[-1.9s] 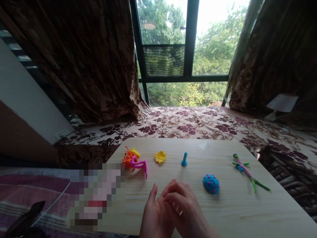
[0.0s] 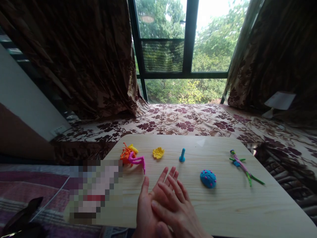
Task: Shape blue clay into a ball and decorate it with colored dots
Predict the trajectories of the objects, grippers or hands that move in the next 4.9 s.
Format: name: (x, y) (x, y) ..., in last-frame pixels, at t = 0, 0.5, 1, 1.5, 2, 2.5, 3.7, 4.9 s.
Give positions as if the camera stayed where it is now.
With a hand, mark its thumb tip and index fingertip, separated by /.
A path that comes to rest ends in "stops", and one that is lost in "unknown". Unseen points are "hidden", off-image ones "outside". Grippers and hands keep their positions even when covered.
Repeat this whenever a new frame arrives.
blue clay ball with dots: (208, 178) (208, 178) (208, 178) (208, 178) (208, 178) (208, 178) (190, 179) (175, 178)
small yellow clay bit: hidden (152, 196) (155, 201) (157, 206) (160, 211) (179, 201) hidden (179, 180)
left hand: (152, 177)/(167, 168) (154, 178)/(168, 169) (151, 177)/(167, 168) (156, 177)/(171, 168) (156, 177)/(170, 169) (171, 169)/(183, 164) (189, 181)/(187, 176) (169, 183)/(168, 176)
right hand: (159, 224)/(154, 204) (161, 218)/(155, 202) (161, 227)/(155, 208) (163, 220)/(157, 204) (164, 228)/(160, 207) (185, 204)/(179, 203) (209, 178)/(202, 175) (188, 178)/(188, 172)

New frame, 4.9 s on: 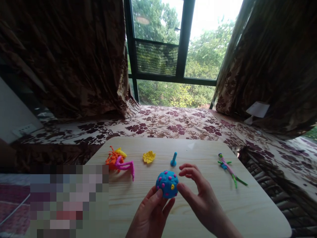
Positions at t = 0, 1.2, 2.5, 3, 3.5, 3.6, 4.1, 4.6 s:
blue clay ball with dots: (167, 184) (167, 185) (168, 192) (172, 208) (170, 213) (169, 211) (159, 188) (154, 189)
small yellow clay bit: (172, 187) hidden (170, 192) hidden hidden hidden (168, 188) (151, 191)
left hand: (161, 190)/(161, 183) (160, 190)/(162, 180) (160, 188)/(164, 183) (167, 193)/(173, 191) (166, 196)/(171, 193) (165, 197)/(169, 193) (157, 193)/(156, 183) (145, 194)/(147, 182)
right hand: (182, 185)/(182, 178) (179, 186)/(183, 181) (180, 196)/(174, 198) (180, 208)/(175, 212) (177, 213)/(172, 214) (177, 207)/(171, 211) (174, 190)/(172, 189) (178, 184)/(173, 174)

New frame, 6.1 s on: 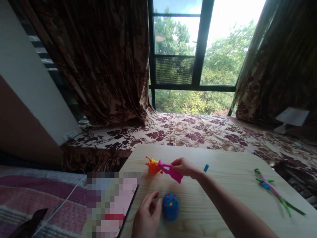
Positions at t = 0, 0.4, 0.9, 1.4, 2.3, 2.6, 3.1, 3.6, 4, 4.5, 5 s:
long pink clay strip: (169, 171) (168, 176) (176, 175) (179, 199) (162, 163) (159, 157) (169, 159) (166, 162) stops
small pink clay bit: hidden hidden hidden hidden hidden (205, 200) (209, 198) (212, 208) (220, 217) (223, 216) hidden
left hand: (164, 198)/(161, 192) (168, 178)/(169, 174) (171, 186)/(170, 190) (194, 196)/(188, 189) unknown
right hand: (170, 170)/(170, 169) (171, 174)/(168, 171) (183, 169)/(180, 169) (196, 189)/(190, 185) (209, 190)/(203, 191) (208, 201)/(201, 199) (212, 203)/(206, 201) (215, 213)/(210, 211) (225, 217)/(222, 223) (227, 215)/(226, 221) (228, 234)/(218, 216)

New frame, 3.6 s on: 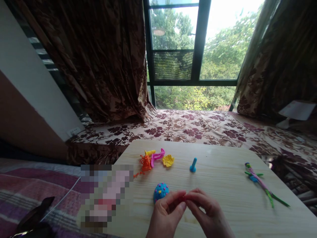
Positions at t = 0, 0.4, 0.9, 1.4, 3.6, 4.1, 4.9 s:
small pink clay bit: (185, 197) (193, 205) (201, 205) hidden (204, 203) (210, 201) (196, 210)
left hand: (187, 203)/(188, 194) (193, 206)/(196, 204) (182, 229)/(189, 225) (179, 232)/(186, 229) (184, 224)/(189, 210) (207, 203)/(212, 199) (198, 210)/(201, 215)
right hand: (187, 201)/(182, 200) (197, 206)/(194, 211) (204, 205)/(203, 210) (204, 222)/(198, 206) (208, 215)/(203, 195) (217, 206)/(214, 202) (200, 212)/(196, 216)

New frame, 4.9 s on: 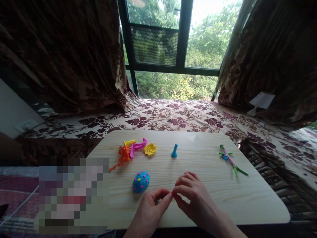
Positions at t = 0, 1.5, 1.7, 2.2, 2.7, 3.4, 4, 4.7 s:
small pink clay bit: (171, 193) hidden (165, 196) (168, 194) (169, 194) (169, 193) (170, 196) (173, 186)
left hand: (173, 192)/(176, 197) (168, 195)/(169, 200) (166, 196)/(167, 192) (169, 193)/(172, 198) (171, 195)/(171, 202) (170, 192)/(173, 192) (171, 196)/(171, 195) (172, 188)/(171, 185)
right hand: (176, 194)/(172, 198) (178, 176)/(176, 181) (183, 172)/(180, 176) (172, 195)/(170, 200) (179, 184)/(179, 188) (174, 196)/(169, 196) (184, 178)/(182, 182) (188, 178)/(185, 180)

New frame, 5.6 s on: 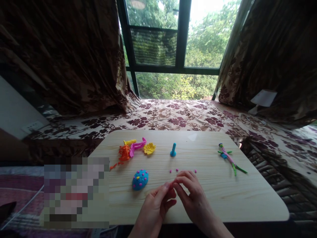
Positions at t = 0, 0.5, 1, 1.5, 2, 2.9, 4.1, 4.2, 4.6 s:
small pink clay bit: (173, 184) (177, 191) hidden hidden hidden hidden (195, 183) stops
left hand: (168, 184)/(174, 187) (175, 191)/(181, 192) (175, 212)/(176, 192) (177, 211)/(178, 191) (178, 210)/(178, 190) (175, 211)/(178, 190) (177, 208)/(178, 190) stops
right hand: (176, 185)/(174, 190) (181, 191)/(177, 192) (199, 204)/(194, 188) (203, 208)/(199, 189) (207, 210)/(201, 192) (198, 208)/(194, 191) (205, 179)/(196, 171) (205, 181)/(197, 172) (204, 183)/(197, 171)

